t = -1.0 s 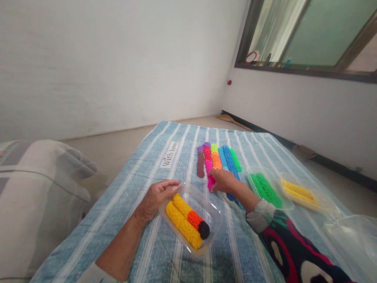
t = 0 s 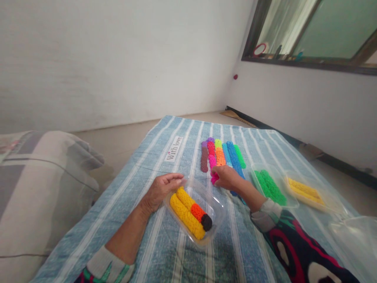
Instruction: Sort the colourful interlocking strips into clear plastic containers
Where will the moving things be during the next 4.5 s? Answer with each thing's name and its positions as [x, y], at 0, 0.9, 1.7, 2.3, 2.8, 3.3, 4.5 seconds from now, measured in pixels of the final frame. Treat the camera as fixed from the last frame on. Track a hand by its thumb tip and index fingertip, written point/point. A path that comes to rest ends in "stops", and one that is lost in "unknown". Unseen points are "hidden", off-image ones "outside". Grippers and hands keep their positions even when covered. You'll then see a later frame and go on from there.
pink interlocking strip piece: [214, 179] hidden [188, 195] [190, 193] stops
left hand: [184, 181]/[184, 178] [185, 183]/[186, 180] [185, 183]/[187, 179] [187, 188]/[183, 192] [184, 188]/[182, 191] [190, 191]/[187, 181] [191, 191]/[186, 182]
right hand: [216, 182]/[213, 177] [190, 191]/[189, 194] [189, 190]/[190, 191] [192, 188]/[192, 189] [197, 189]/[194, 189] [196, 192]/[193, 189] [214, 176]/[215, 167]

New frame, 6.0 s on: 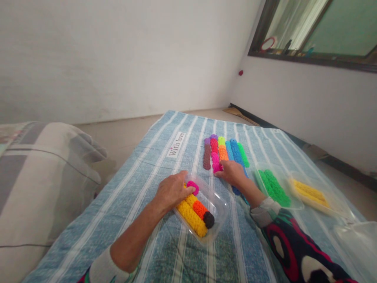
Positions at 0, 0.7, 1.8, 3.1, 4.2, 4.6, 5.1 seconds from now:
pink interlocking strip piece: [217, 169] [215, 173] [198, 189] [199, 192] stops
pink interlocking strip piece: [216, 163] [216, 163] [216, 163] [215, 164] [214, 164] [211, 189] [207, 193]
right hand: [216, 173]/[221, 168] [214, 177]/[215, 174] [199, 192]/[196, 189] [219, 166]/[216, 166] [217, 166]/[215, 166] [210, 190]/[211, 187] [204, 193]/[204, 197]

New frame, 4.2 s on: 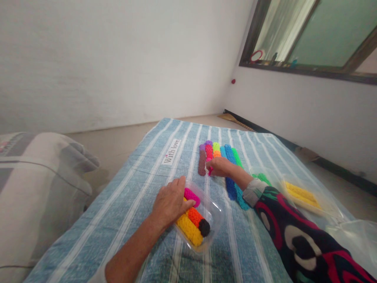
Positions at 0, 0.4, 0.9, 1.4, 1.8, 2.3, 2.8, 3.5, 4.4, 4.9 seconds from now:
pink interlocking strip piece: [210, 171] [207, 196] [203, 201] [200, 205] stops
pink interlocking strip piece: [211, 166] [211, 166] [211, 166] [211, 166] [211, 166] [210, 165] [210, 165] [209, 167] [207, 192] [205, 212]
left hand: [192, 200]/[185, 185] [192, 200]/[185, 186] [194, 199]/[187, 184] [198, 205]/[190, 184] [195, 203]/[189, 183] [194, 205]/[188, 180] [194, 204]/[189, 181] [195, 204]/[189, 181] [196, 200]/[190, 184] [198, 207]/[191, 184]
right hand: [212, 173]/[211, 172] [206, 197]/[206, 194] [199, 201]/[200, 204] [204, 202]/[203, 195] [213, 174]/[212, 169] [212, 165]/[209, 162] [212, 166]/[212, 165] [211, 166]/[210, 166] [203, 207]/[201, 211] [204, 200]/[202, 200]

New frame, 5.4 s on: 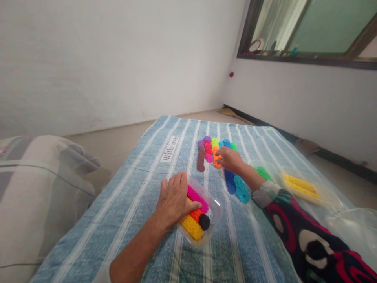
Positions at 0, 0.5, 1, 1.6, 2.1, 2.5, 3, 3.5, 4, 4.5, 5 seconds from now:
pink interlocking strip piece: [209, 158] [209, 158] [207, 156] [206, 159] [204, 209] hidden hidden hidden [210, 218] [210, 215] [210, 213]
left hand: [198, 203]/[188, 176] [195, 202]/[188, 177] [195, 202]/[189, 177] [196, 201]/[189, 178] [197, 198]/[190, 178] [198, 197]/[190, 180] [199, 199]/[190, 178] [200, 198]/[190, 179] [199, 199]/[189, 177] [198, 198]/[189, 178] [192, 193]/[187, 177]
right hand: [217, 160]/[215, 159] [210, 161]/[205, 156] [209, 158]/[207, 155] [208, 159]/[206, 159] [207, 203]/[204, 207] [205, 210]/[202, 210] [209, 211]/[210, 213] [209, 213]/[212, 216] [210, 212]/[213, 216] [207, 213]/[210, 217] [216, 230]/[218, 235]

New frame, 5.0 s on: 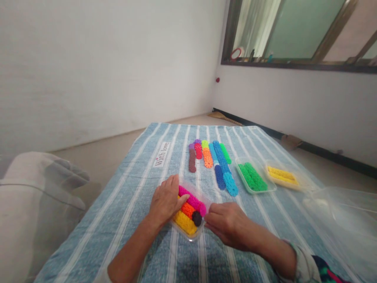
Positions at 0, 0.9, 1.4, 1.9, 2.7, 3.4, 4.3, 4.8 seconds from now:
left hand: [185, 194]/[180, 180] [170, 190]/[168, 184] [170, 190]/[171, 189] [170, 188]/[170, 187] [171, 188]/[170, 187] stops
right hand: [208, 223]/[210, 228] [214, 223]/[212, 225] stops

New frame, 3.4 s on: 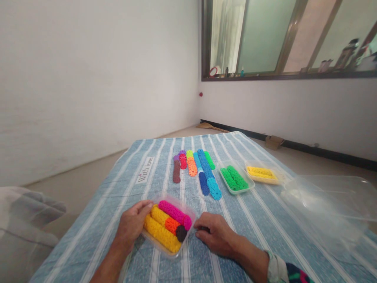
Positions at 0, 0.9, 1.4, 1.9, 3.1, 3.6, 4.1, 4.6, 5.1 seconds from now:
left hand: [154, 205]/[155, 204] [154, 205]/[155, 205] [154, 205]/[155, 204] [154, 204]/[154, 203] [155, 207]/[157, 207] stops
right hand: [199, 235]/[196, 238] [200, 235]/[195, 237] [200, 235]/[196, 238] [199, 234]/[196, 237] [198, 238]/[197, 241] [183, 259]/[181, 242] [174, 279]/[180, 249] [182, 252]/[182, 227] [203, 232]/[199, 226]

